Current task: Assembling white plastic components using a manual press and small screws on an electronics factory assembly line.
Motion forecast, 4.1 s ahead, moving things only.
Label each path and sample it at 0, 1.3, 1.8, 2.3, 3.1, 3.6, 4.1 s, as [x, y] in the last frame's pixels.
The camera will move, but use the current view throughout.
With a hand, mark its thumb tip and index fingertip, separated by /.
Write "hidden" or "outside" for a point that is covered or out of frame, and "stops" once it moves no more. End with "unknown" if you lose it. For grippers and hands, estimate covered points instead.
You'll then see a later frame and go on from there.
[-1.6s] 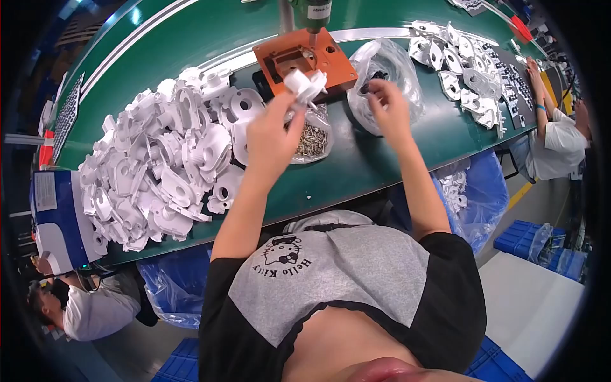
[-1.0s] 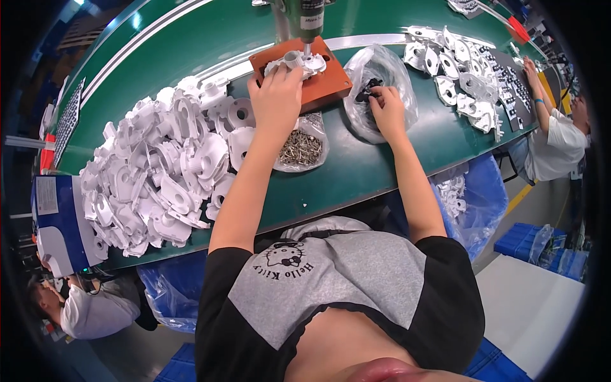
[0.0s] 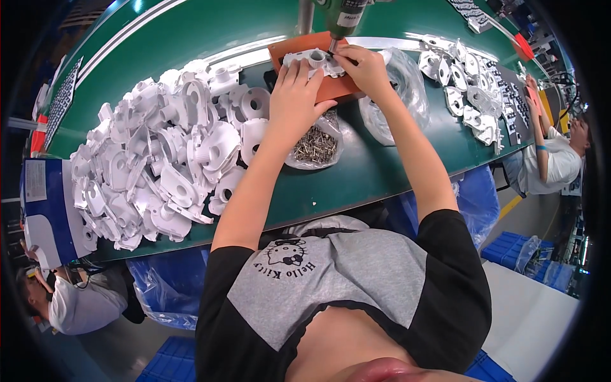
small metal screw: hidden hidden [342, 76] [336, 53] hidden hidden hidden
left hand: [332, 101]/[319, 69] [332, 100]/[322, 68] [331, 99]/[322, 66] [332, 102]/[320, 70] [341, 99]/[332, 65] [332, 105]/[323, 70] [328, 100]/[316, 68]
right hand: [338, 56]/[337, 50] [316, 153]/[314, 144] [345, 78]/[346, 77] [338, 53]/[340, 51] [373, 28]/[366, 24] unknown

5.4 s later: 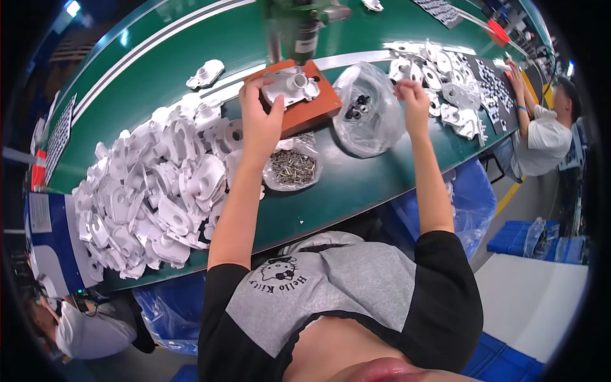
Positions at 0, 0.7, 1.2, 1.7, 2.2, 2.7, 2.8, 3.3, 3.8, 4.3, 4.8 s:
white plastic housing assembly: [291, 87] [177, 68] [185, 51] stops
white plastic housing with tube: [206, 74] [206, 74] [248, 62] [280, 86] [318, 130] [343, 131] [346, 134] [285, 81] [285, 76] [315, 84] [289, 90]
white plastic cover plate: [432, 103] [429, 98] [419, 107] [430, 105] [327, 128] [347, 138] [351, 141] [287, 85] [276, 77] [304, 86] [292, 92]
left hand: [278, 98]/[269, 82] [188, 52]/[173, 51] [233, 68]/[223, 63] [276, 101]/[266, 87] [322, 150]/[312, 137] [333, 157]/[343, 137] [332, 157]/[343, 141] [269, 93]/[268, 83] [258, 93]/[255, 78] [284, 97]/[285, 88] [293, 110]/[283, 99]
right hand: [403, 85]/[397, 82] [421, 111]/[422, 102] [411, 109]/[426, 98] [421, 105]/[433, 101] [335, 135]/[328, 118] [357, 119]/[342, 121] [360, 119]/[345, 121] [371, 106]/[367, 104] [354, 115]/[356, 112] [358, 114]/[360, 110] [361, 106]/[361, 99]

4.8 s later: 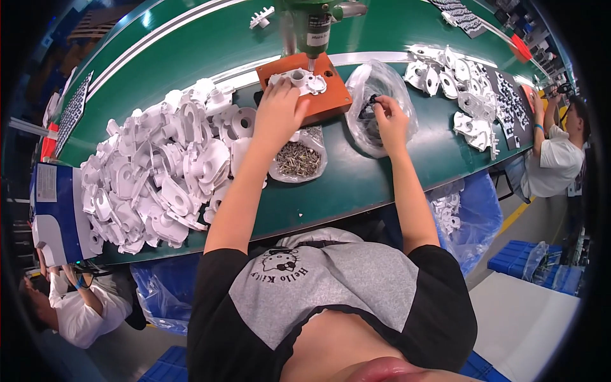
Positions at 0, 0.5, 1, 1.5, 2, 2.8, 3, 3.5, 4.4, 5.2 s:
white plastic housing with tube: [299, 81] [267, 83] [263, 87] [261, 90] [260, 92] [258, 94] [258, 94] [258, 93] hidden hidden
white plastic cover plate: [305, 84] [270, 86] [267, 90] [267, 93] [266, 94] [264, 96] [264, 96] [264, 95] hidden hidden
small black plastic insert: [373, 99] [316, 78] stops
left hand: [305, 103]/[296, 91] [318, 118]/[299, 89] stops
right hand: [374, 106]/[375, 99] [319, 77]/[320, 72] [320, 87]/[316, 80] [323, 153]/[317, 147] [322, 152]/[320, 148] [321, 153]/[320, 145] [320, 153]/[320, 146] [330, 80]/[334, 80] [324, 67]/[327, 65] [318, 70]/[323, 70]

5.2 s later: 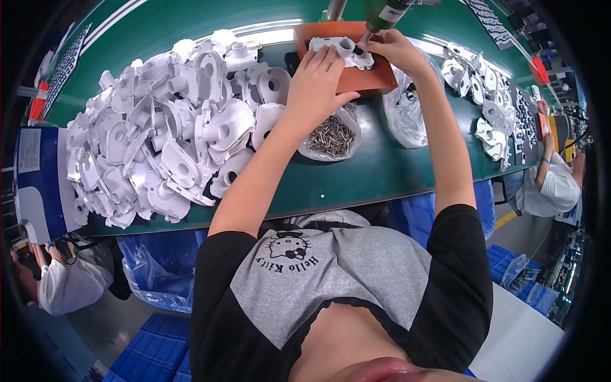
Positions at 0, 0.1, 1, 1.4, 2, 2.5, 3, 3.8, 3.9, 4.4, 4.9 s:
white plastic housing with tube: hidden hidden [351, 39] [385, 50] [372, 58] outside outside stops
white plastic cover plate: hidden hidden [358, 44] [391, 56] [376, 61] outside outside stops
white plastic housing with tube: [266, 123] [266, 123] [266, 123] [266, 123] [266, 123] [266, 123] [271, 140] [277, 125] [297, 125] [345, 117] [356, 93]
white plastic cover plate: hidden hidden hidden hidden hidden [481, 127] [474, 118] [472, 104] [457, 102] [358, 121] [358, 95]
metal press lever with red knob: hidden hidden [485, 11] [459, 54] outside outside outside outside outside outside hidden

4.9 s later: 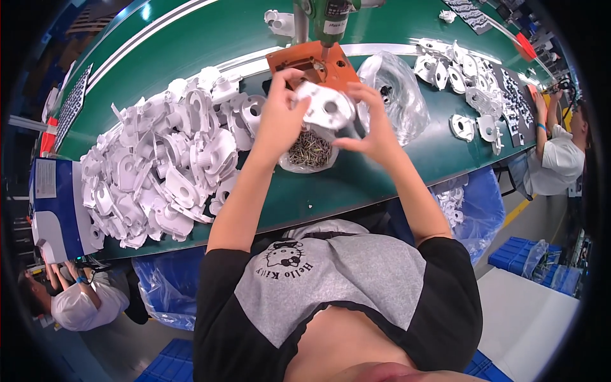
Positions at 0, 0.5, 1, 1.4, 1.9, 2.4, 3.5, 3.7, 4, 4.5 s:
white plastic housing with tube: [324, 106] [297, 67] [294, 68] [303, 69] [312, 66] [307, 76] [311, 71] [309, 71] [308, 71] [304, 69]
white plastic cover plate: [326, 108] [298, 68] [295, 70] [304, 71] [314, 68] [308, 79] [319, 73] [317, 74] [315, 74] [311, 73]
small black plastic insert: hidden hidden hidden hidden hidden hidden [388, 97] [360, 68] [326, 63] [322, 66]
left hand: [304, 94]/[299, 79] [276, 62]/[271, 59] [273, 65]/[266, 60] [288, 66]/[285, 53] [311, 72]/[297, 50] [304, 68]/[295, 55] [316, 90]/[309, 81] [326, 103]/[311, 76] stops
right hand: [337, 136]/[350, 93] [384, 103]/[385, 95] stops

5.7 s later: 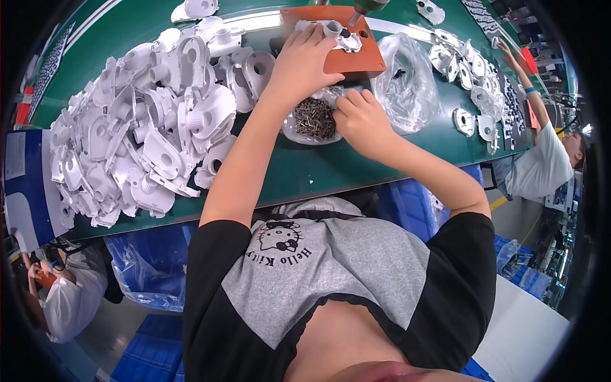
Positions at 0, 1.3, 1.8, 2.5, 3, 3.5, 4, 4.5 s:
white plastic housing with tube: [330, 34] [329, 32] [329, 27] [358, 25] [369, 28] outside outside outside
white plastic cover plate: [339, 40] [337, 37] [338, 31] [364, 32] [374, 32] outside outside outside
white plastic housing with tube: [195, 9] [195, 9] [195, 9] [195, 9] [195, 9] [195, 9] outside outside
metal press lever with red knob: hidden hidden outside [437, 44] outside outside stops
small metal screw: [335, 111] [351, 30] hidden hidden hidden hidden hidden hidden
left hand: [338, 72]/[334, 40] [338, 73]/[334, 41] [337, 78]/[333, 45] [337, 72]/[322, 35] [328, 33]/[308, 15] outside outside outside
right hand: [342, 122]/[344, 119] [351, 28]/[350, 25] outside [475, 146]/[462, 137] outside [429, 84]/[422, 83] [422, 82]/[416, 81] [420, 80]/[413, 78]

